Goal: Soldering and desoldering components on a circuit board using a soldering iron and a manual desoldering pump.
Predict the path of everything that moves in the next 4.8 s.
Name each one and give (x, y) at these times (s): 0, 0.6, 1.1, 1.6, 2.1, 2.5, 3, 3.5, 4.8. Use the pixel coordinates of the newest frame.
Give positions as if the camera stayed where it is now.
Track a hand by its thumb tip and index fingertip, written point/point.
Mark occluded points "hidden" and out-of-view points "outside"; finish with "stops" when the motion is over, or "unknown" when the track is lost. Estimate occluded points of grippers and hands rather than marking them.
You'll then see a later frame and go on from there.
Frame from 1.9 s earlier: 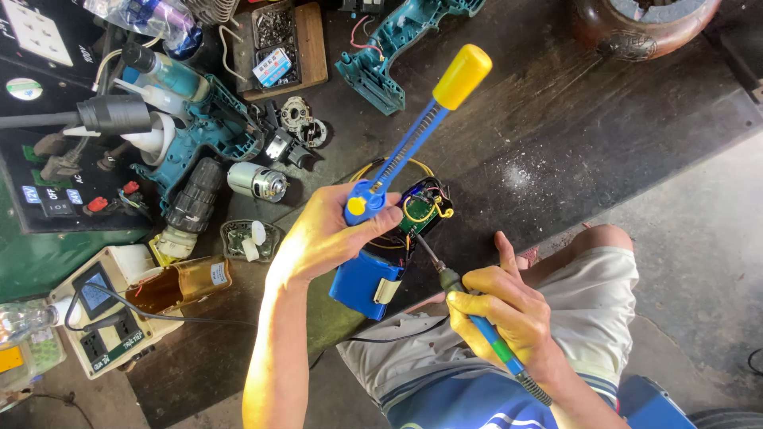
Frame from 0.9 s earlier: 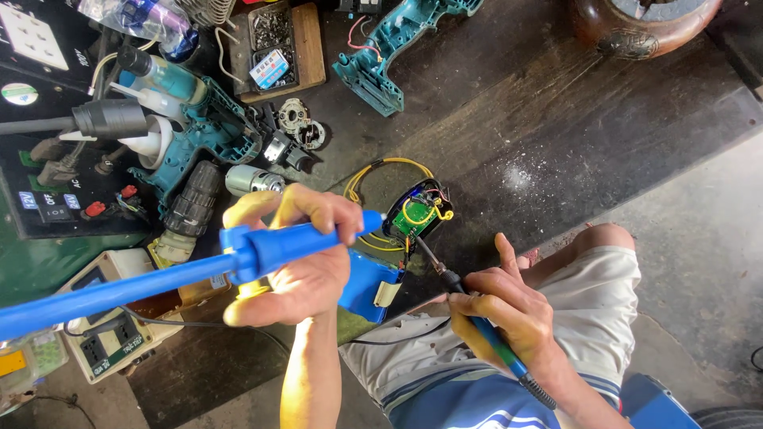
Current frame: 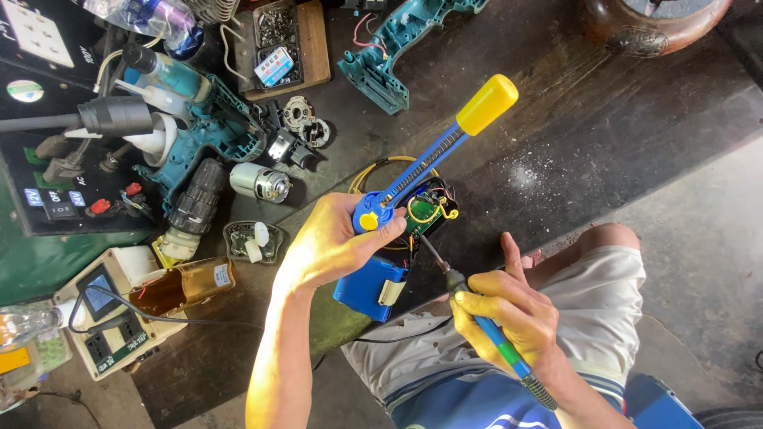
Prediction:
blue and yellow desoldering pump: (377, 210) (377, 208) (375, 207) (366, 194) (296, 250) (339, 242) (323, 234) (334, 248) (288, 398)
blue-handled soldering iron: (480, 316) (475, 318) (476, 318) (474, 318) (476, 317) (474, 316) (476, 317) (477, 318) (600, 314)
left hand: (403, 221)/(400, 235) (406, 220)/(371, 244) (405, 217)/(366, 242) (399, 208)/(362, 228) (258, 289)/(294, 205) (303, 301)/(339, 205) (283, 290)/(330, 201) (289, 307)/(343, 220) (326, 356)/(321, 382)
right hand: (458, 295)/(465, 302) (457, 300)/(461, 306) (457, 301)/(460, 306) (451, 300)/(459, 306) (453, 305)/(458, 306) (452, 303)/(457, 303) (453, 301)/(456, 302) (455, 305)/(459, 302) (590, 307)/(594, 301)

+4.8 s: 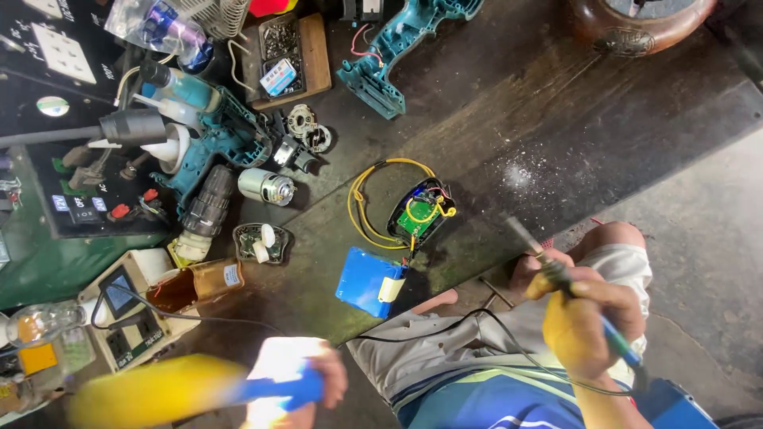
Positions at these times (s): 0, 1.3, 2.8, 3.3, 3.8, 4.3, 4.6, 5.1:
blue and yellow desoldering pump: (286, 389) (621, 366) (267, 261) (194, 289) (209, 219) (338, 179) (357, 187) (371, 193)
blue-handled soldering iron: (587, 307) (705, 371) (703, 351) (497, 311) (478, 302) stops
left hand: (323, 349)/(318, 374) (599, 313)/(585, 342) (369, 236)/(352, 225) (247, 258)/(277, 259) (272, 204)/(270, 217) (362, 196)/(368, 204) (373, 209)/(383, 210) (387, 217)/(380, 221)
right hand: (576, 301)/(581, 295) (689, 397)/(642, 342) outside/(720, 334) (469, 291)/(483, 285) (453, 290)/(466, 285) stops

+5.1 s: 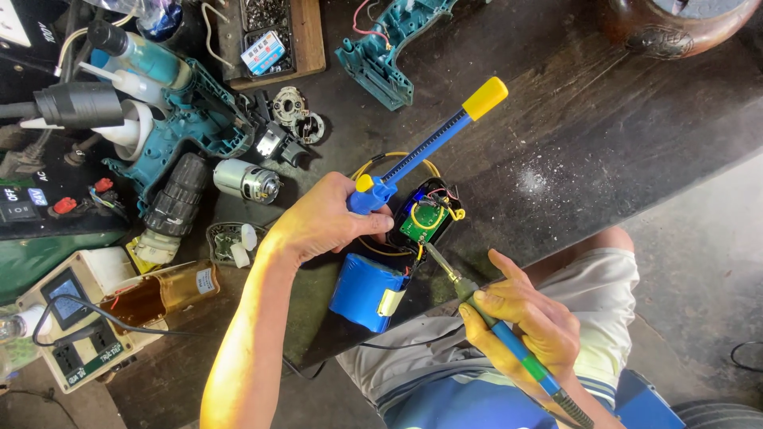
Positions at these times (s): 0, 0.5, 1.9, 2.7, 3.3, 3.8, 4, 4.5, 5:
right hand: (464, 309)/(480, 301) (466, 305)/(485, 301) (461, 305)/(485, 303) (463, 303)/(484, 301) (475, 306)/(495, 298) (472, 304)/(493, 296) (474, 304)/(492, 296) (475, 306)/(494, 300) (473, 310)/(491, 305)

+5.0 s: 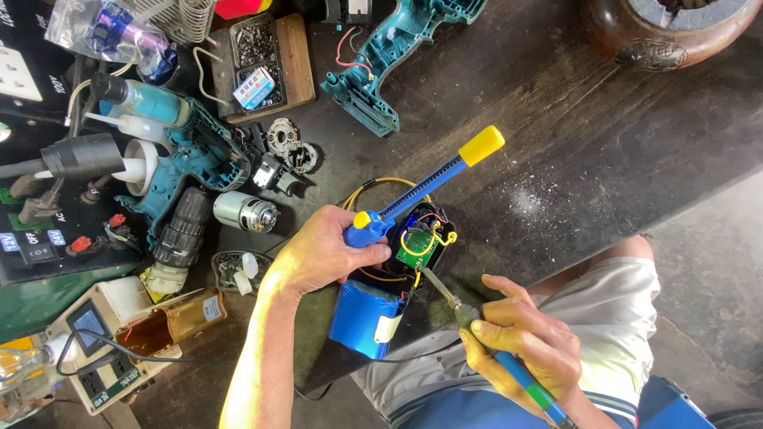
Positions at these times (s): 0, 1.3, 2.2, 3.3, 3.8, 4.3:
blue and yellow desoldering pump: (368, 228) (159, 272) (302, 354) (317, 336) (324, 351) (319, 342)
left hand: (390, 252)/(376, 257) (131, 383)/(240, 261) outside/(311, 321) (295, 395)/(324, 301) (306, 401)/(334, 321) (283, 410)/(332, 315)

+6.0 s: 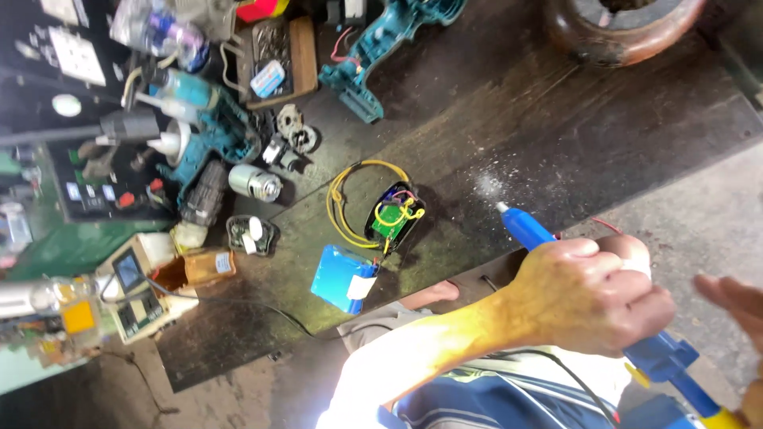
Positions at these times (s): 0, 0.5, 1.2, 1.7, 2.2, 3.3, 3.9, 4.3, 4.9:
blue and yellow desoldering pump: (653, 349) (650, 356) (371, 208) (243, 224) (194, 266) (329, 209) (333, 209) stops
blue-handled soldering iron: hidden hidden (569, 339) (462, 304) (453, 295) (443, 302) (440, 301) (432, 305) (432, 306)
left hand: (636, 285)/(629, 310) (657, 309)/(666, 299) (365, 234)/(346, 227) (278, 221)/(280, 219) (247, 239)/(261, 231) (349, 230)/(338, 229) (355, 230)/(343, 232) (354, 228)/(345, 216) (359, 225)/(334, 226)

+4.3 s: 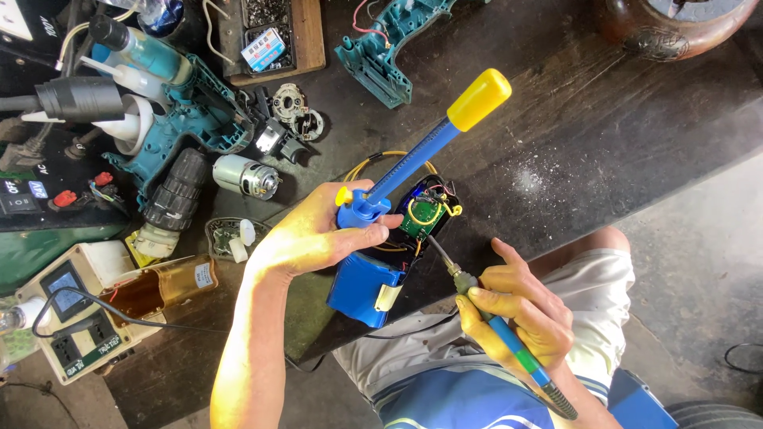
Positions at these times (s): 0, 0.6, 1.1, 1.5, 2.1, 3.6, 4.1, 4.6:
blue and yellow desoldering pump: (362, 207) (364, 206) (365, 208) (366, 206) (366, 207) (366, 209) (363, 193) (331, 183)
blue-handled soldering iron: (492, 317) (493, 319) (498, 318) (503, 311) (507, 309) (498, 317) stops
left hand: (387, 231)/(371, 215) (392, 226)/(363, 228) (393, 229)/(366, 235) (391, 225)/(383, 241) (391, 225)/(374, 223) (397, 225)/(370, 234) (393, 213)/(372, 212) (342, 205)/(316, 179)
right hand: (460, 299)/(477, 298) (464, 303)/(474, 299) (464, 302)/(484, 296) (474, 294)/(490, 290) (479, 292)/(493, 290) (466, 302)/(481, 294) stops

